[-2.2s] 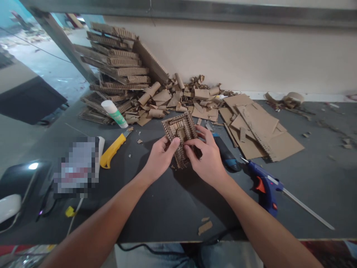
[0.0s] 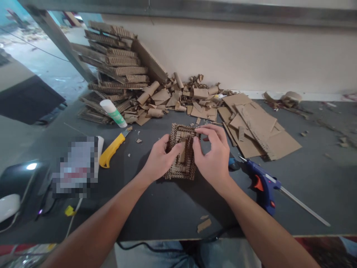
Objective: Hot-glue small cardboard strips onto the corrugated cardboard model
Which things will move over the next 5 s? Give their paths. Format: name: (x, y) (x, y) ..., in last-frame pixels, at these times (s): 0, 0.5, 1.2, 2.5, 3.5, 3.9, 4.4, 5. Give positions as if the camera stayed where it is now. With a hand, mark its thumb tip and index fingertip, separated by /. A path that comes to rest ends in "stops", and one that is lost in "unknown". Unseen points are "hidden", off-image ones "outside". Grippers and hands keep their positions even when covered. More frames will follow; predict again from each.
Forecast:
rectangular corrugated cardboard model: (182, 152) (179, 150) (182, 150) (169, 135) (185, 155) stops
blue hot glue gun: (262, 180) (262, 180) (262, 180) (262, 180) (247, 138) (234, 133) (221, 128) (218, 129)
small cardboard strip: hidden hidden hidden (190, 132) (190, 132) (185, 126) (180, 116) (182, 121)
left hand: (183, 142)/(183, 141) (180, 138)/(182, 138) (180, 141)/(183, 141) (159, 124)/(160, 130) (189, 133)/(191, 136) (184, 129)/(184, 132) (183, 120)/(181, 120) (187, 125)/(183, 127)
right hand: (198, 138)/(195, 133) (190, 139)/(196, 132) (189, 139)/(192, 132) (275, 200)/(276, 199) (247, 146)/(243, 146) unknown

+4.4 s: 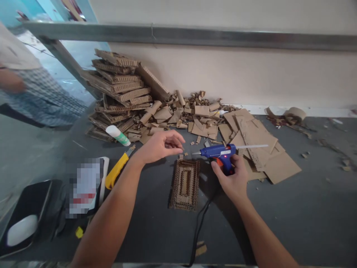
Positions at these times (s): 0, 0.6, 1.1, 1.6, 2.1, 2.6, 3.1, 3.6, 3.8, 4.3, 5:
blue hot glue gun: (221, 155) (218, 155) (217, 155) (210, 160) (209, 165) (207, 164) (207, 173) (207, 173) (208, 173) (202, 163) (223, 153)
left hand: (184, 151)/(183, 148) (188, 154)/(184, 154) (186, 153)/(183, 153) (190, 148)/(188, 151) (204, 157)/(199, 161) (205, 165)/(195, 163) (206, 174)/(195, 170) (206, 175)/(195, 171) (207, 174)/(196, 171) (202, 155)/(193, 155) (188, 149)/(184, 147)
right hand: (213, 162)/(225, 160) (212, 164)/(222, 159) (212, 163)/(222, 158) (206, 168)/(215, 162) (205, 169)/(212, 161) (206, 172)/(213, 159) (228, 164)/(224, 164) (226, 166)/(222, 166) (225, 164)/(221, 165) (206, 172)/(207, 168) (215, 161)/(223, 162)

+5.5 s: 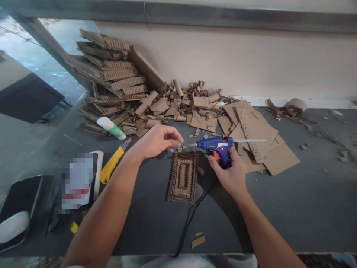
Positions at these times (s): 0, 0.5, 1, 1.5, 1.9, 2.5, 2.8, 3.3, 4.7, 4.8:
blue hot glue gun: (218, 146) (218, 146) (216, 146) (215, 146) (215, 145) (215, 146) (215, 145) (215, 145) (227, 144) (226, 144)
small cardboard strip: (182, 146) (183, 143) (184, 146) (184, 145) (184, 145) (184, 146) (184, 146) (184, 146) (187, 159) (186, 159)
left hand: (185, 144)/(182, 144) (186, 142)/(182, 141) (186, 147)/(183, 147) (186, 147)/(183, 146) (187, 147)/(183, 146) (185, 147)/(182, 146) (185, 146)/(181, 144) (186, 146)/(182, 145) (184, 161)/(182, 151) (184, 162)/(183, 151)
right hand: (210, 156)/(219, 156) (211, 156)/(220, 157) (211, 156)/(217, 157) (211, 156)/(217, 157) (211, 156)/(216, 158) (211, 157)/(217, 160) (211, 157)/(217, 160) (210, 157)/(217, 156) (218, 152)/(227, 156) (218, 152)/(227, 156)

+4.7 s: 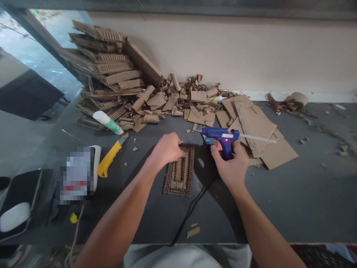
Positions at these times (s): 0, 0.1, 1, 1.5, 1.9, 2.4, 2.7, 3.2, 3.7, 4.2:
left hand: (180, 156)/(179, 146) (181, 156)/(179, 146) (183, 153)/(180, 148) (185, 148)/(179, 157) (186, 153)/(183, 161) (187, 152)/(184, 161) (181, 147)/(178, 154) (185, 151)/(181, 158) (184, 151)/(178, 159) (179, 151)/(176, 158)

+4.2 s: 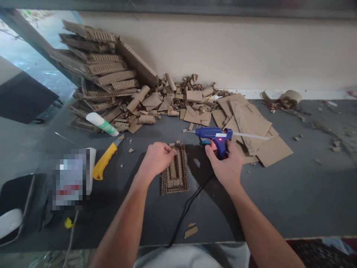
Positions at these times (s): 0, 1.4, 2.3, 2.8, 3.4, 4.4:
blue hot glue gun: (216, 136) (208, 140) (209, 139) (208, 140) (208, 140) (213, 139)
left hand: (175, 151)/(172, 159) (177, 152)/(174, 158) (178, 150)/(174, 156) (176, 150)/(175, 157) (177, 150)/(173, 157) (169, 153)/(167, 152)
right hand: (208, 146)/(217, 147) (201, 151)/(208, 149) (201, 151)/(209, 149) (201, 151)/(209, 149) (201, 151)/(208, 149) (204, 148)/(211, 148)

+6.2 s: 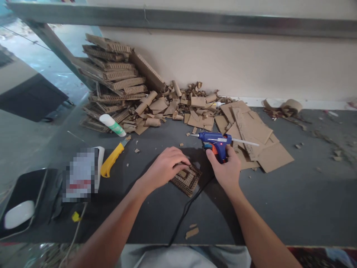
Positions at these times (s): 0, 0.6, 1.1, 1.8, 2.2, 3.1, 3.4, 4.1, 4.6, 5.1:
rectangular corrugated cardboard model: (184, 174) (178, 173) (178, 173) (178, 173) (178, 173) (178, 173) (174, 173) (172, 164) stops
blue hot glue gun: (217, 141) (218, 141) (218, 140) (218, 141) (217, 142) (217, 141) (195, 157) (210, 146) (207, 147) (207, 146)
small cardboard strip: (182, 144) (182, 144) (182, 144) (180, 143) (176, 144) (169, 146) (165, 141) (165, 142) (173, 149) (176, 147)
left hand: (188, 166)/(189, 167) (171, 149)/(172, 148) (176, 143)/(178, 143) (175, 145)/(179, 146) (176, 142)/(179, 146) (169, 144)/(170, 147) (166, 139)/(164, 142) (166, 141)/(164, 140) (176, 150)/(174, 151) (177, 149)/(175, 148)
right hand: (208, 150)/(215, 151) (208, 150)/(215, 153) (208, 150)/(215, 152) (209, 150)/(215, 152) (208, 151)/(215, 152) (207, 151)/(215, 153) (193, 167)/(200, 168) (201, 157)/(207, 154) (203, 157)/(209, 159) (203, 156)/(208, 158)

